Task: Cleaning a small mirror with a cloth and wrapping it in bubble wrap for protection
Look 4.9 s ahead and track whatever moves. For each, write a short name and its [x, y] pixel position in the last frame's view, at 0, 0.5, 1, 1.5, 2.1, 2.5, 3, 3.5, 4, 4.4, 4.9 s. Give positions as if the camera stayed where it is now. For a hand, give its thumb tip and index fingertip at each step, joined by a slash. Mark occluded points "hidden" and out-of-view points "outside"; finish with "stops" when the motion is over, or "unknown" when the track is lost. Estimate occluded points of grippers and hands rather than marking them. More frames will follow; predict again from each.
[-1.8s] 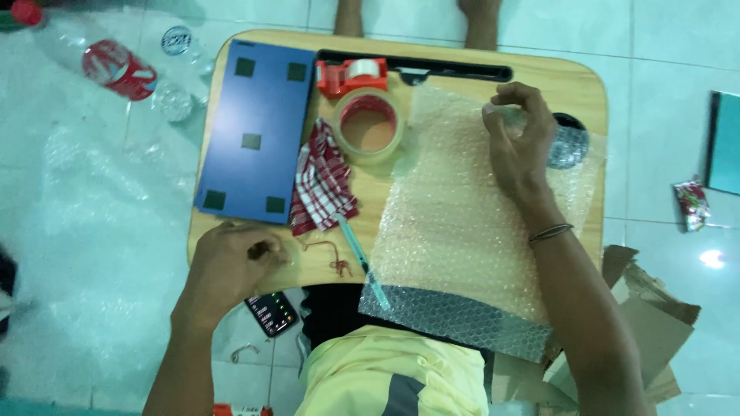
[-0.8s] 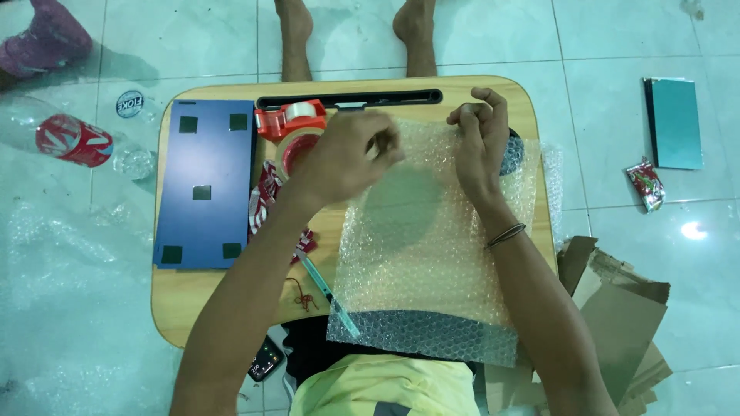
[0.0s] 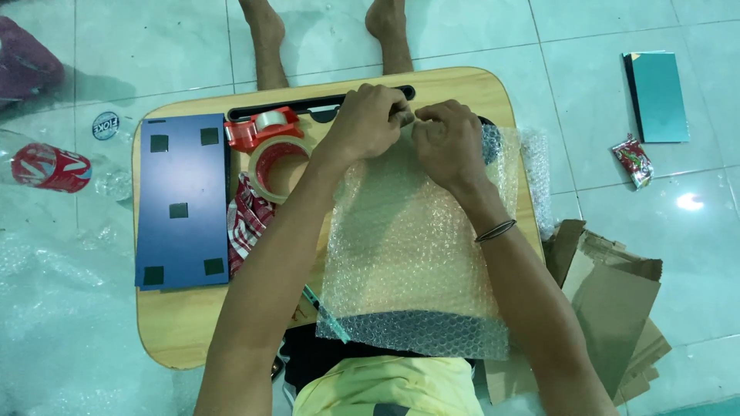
clear bubble wrap sheet: [420, 240] [418, 238] [417, 239] [414, 240] [411, 240] [407, 238] [405, 243] [398, 241] [405, 229] stops
left hand: [404, 111]/[401, 126] [397, 110]/[394, 113] [401, 107]/[392, 114] [368, 136]/[384, 133] [392, 127]/[388, 133] [390, 122]/[401, 125] [405, 128]/[393, 91] [389, 135]/[382, 138] [227, 315]/[227, 305] [222, 356]/[234, 328] [270, 340]/[262, 330]
right hand: [422, 124]/[419, 113] [410, 127]/[412, 118] [405, 135]/[405, 123] [411, 119]/[411, 109] [409, 113]/[408, 121] [417, 106]/[413, 115] [425, 101]/[429, 99] [398, 135]/[395, 121] [530, 192]/[533, 179] [536, 184]/[541, 169] [569, 251]/[572, 240]

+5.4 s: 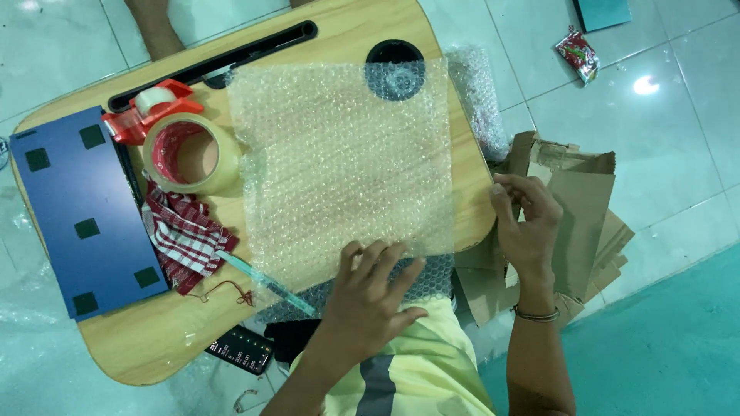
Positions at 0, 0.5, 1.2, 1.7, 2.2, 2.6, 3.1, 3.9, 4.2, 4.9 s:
clear bubble wrap sheet: [345, 187] [345, 183] [347, 156] [348, 154] [341, 151] [336, 177] stops
blue-backed rectangular mirror: [84, 217] [84, 217] [84, 217] [84, 217] [84, 217] [84, 217] [96, 225] [112, 217] [113, 218] [103, 227]
left hand: [425, 313]/[418, 260] [418, 285]/[416, 243] [393, 256]/[376, 208] [366, 243]/[347, 198] [355, 243]/[333, 191] [233, 277]/[201, 251] [143, 292]/[53, 302] [152, 288]/[64, 296] [152, 289]/[61, 297] [134, 307]/[40, 312]
right hand: [494, 191]/[495, 179] [473, 208]/[461, 195] [467, 213]/[468, 205] [412, 248]/[410, 214] [428, 255]/[418, 213] [358, 235]/[356, 210] [27, 207]/[13, 162] [28, 179]/[56, 137] [24, 176]/[42, 133] [2, 176]/[26, 134]

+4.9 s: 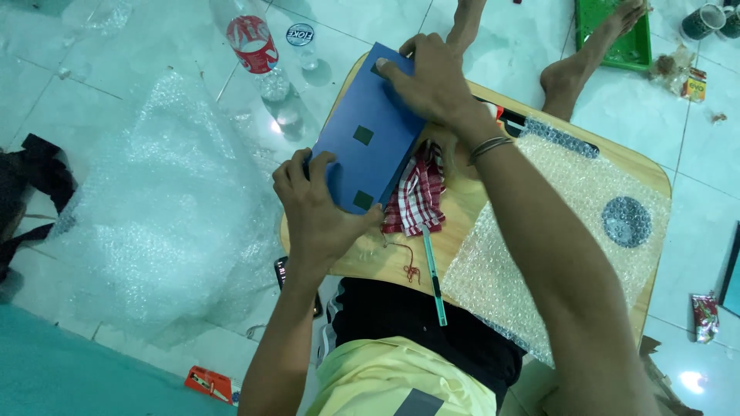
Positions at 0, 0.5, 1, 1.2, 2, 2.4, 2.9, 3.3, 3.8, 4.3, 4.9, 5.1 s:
blue-backed rectangular mirror: [365, 134] [447, 142] [583, 235] [619, 282] [604, 308] [601, 275] [567, 284] [547, 285] [537, 283] stops
left hand: [377, 208]/[334, 158] [432, 227]/[405, 163] [512, 290]/[542, 220] [532, 316]/[558, 254] [564, 301]/[540, 306] [567, 286]/[581, 198] [497, 296]/[571, 219] [485, 300]/[537, 219] [475, 294]/[525, 220] [470, 295]/[520, 222] [473, 298]/[521, 230] [475, 297]/[522, 232]
right hand: [382, 64]/[408, 53] [517, 179]/[545, 82] [624, 296]/[709, 248] [641, 321]/outside [641, 300]/outside [608, 327]/[702, 294] [584, 354]/[662, 282] [567, 360]/[632, 281] [555, 362]/[614, 277] [560, 364]/[610, 279] stops

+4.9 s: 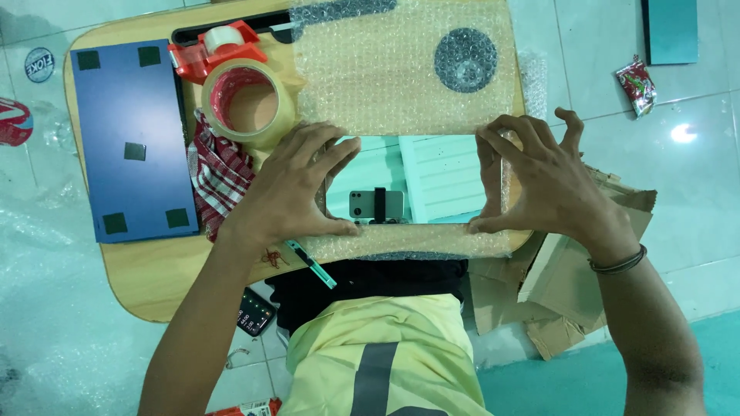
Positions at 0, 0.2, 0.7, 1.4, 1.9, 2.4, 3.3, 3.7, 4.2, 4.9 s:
red and white plaid cloth: [221, 173] [221, 173] [221, 173] [221, 173] [221, 173] [224, 171] [231, 174] [355, 151] [388, 180] [357, 174]
loose red thread: [273, 258] [273, 258] [273, 258] [273, 258] [273, 258] [273, 258] [269, 240] hidden hidden hidden
left hand: [353, 236]/[355, 141] [354, 234]/[355, 143] [351, 234]/[353, 157] [352, 236]/[355, 144] [271, 200]/[254, 160] [215, 172]/[207, 152] [209, 183]/[199, 163] [325, 166]/[306, 130] [391, 238]/[392, 205] [339, 199]/[356, 193]
right hand: [473, 245]/[482, 130] [473, 240]/[482, 129] [474, 237]/[484, 130] [473, 241]/[478, 131] [478, 250]/[515, 142] [485, 226]/[542, 162] [477, 221]/[538, 160] [483, 218]/[528, 158] [471, 222]/[528, 159] [473, 222]/[529, 159]

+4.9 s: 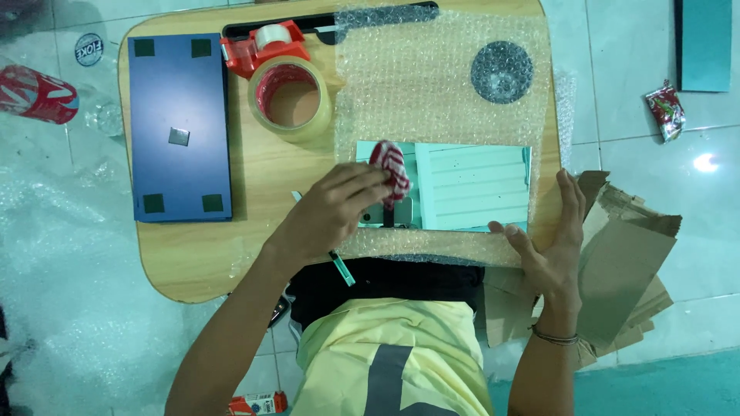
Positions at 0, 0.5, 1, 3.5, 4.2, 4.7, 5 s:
red and white plaid cloth: [391, 173] [392, 177] [388, 173] [389, 171] [356, 144] [357, 157] [266, 161]
loose red thread: hidden hidden hidden [442, 222] [397, 213] [344, 202] [318, 196]
left hand: [372, 196]/[388, 192] [376, 202]/[390, 192] [385, 188]/[387, 170] [376, 201]/[394, 184] [337, 171]/[349, 145] [333, 175]/[348, 156] [250, 184]/[271, 170]
right hand: [501, 229]/[560, 171] [502, 226]/[559, 171] [373, 207]/[387, 200] [710, 338]/[711, 307] [526, 249]/[541, 222] [346, 203]/[358, 190] [321, 200]/[331, 195]

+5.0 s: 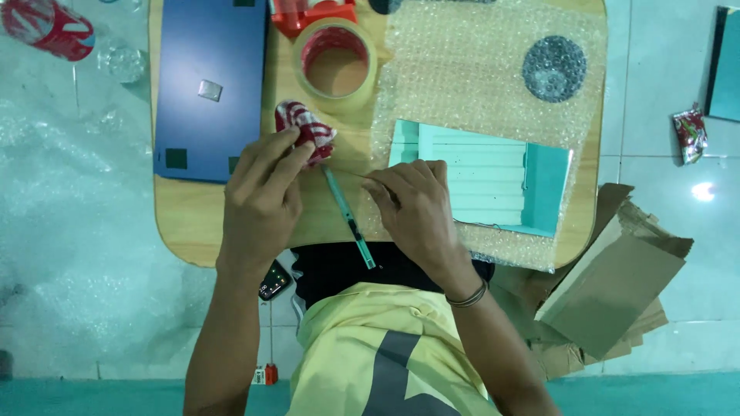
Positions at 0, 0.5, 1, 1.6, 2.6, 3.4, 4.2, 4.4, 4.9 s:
red and white plaid cloth: [306, 132] [278, 147] stops
teal utility knife: [349, 218] [349, 218] [306, 214] [325, 192] [330, 196] [331, 194] [331, 197] [336, 196] [324, 199]
loose red thread: [356, 176] [342, 169] [340, 166] [340, 165] [342, 166] [342, 163] [349, 151] [356, 149] hidden
left hand: [290, 154]/[315, 141] [364, 226]/[330, 209] [310, 249]/[307, 219] [325, 232]/[321, 200] [329, 237]/[324, 205] [330, 233]/[322, 201] [328, 236]/[321, 207] [328, 234]/[326, 205] [323, 209]/[307, 182]
right hand: [359, 180]/[368, 176] [349, 167]/[361, 170] [353, 165]/[359, 168] [353, 162]/[358, 164] [354, 159]/[359, 161] [355, 158]/[359, 162] [358, 153]/[364, 159] [370, 157]/[370, 163] unknown

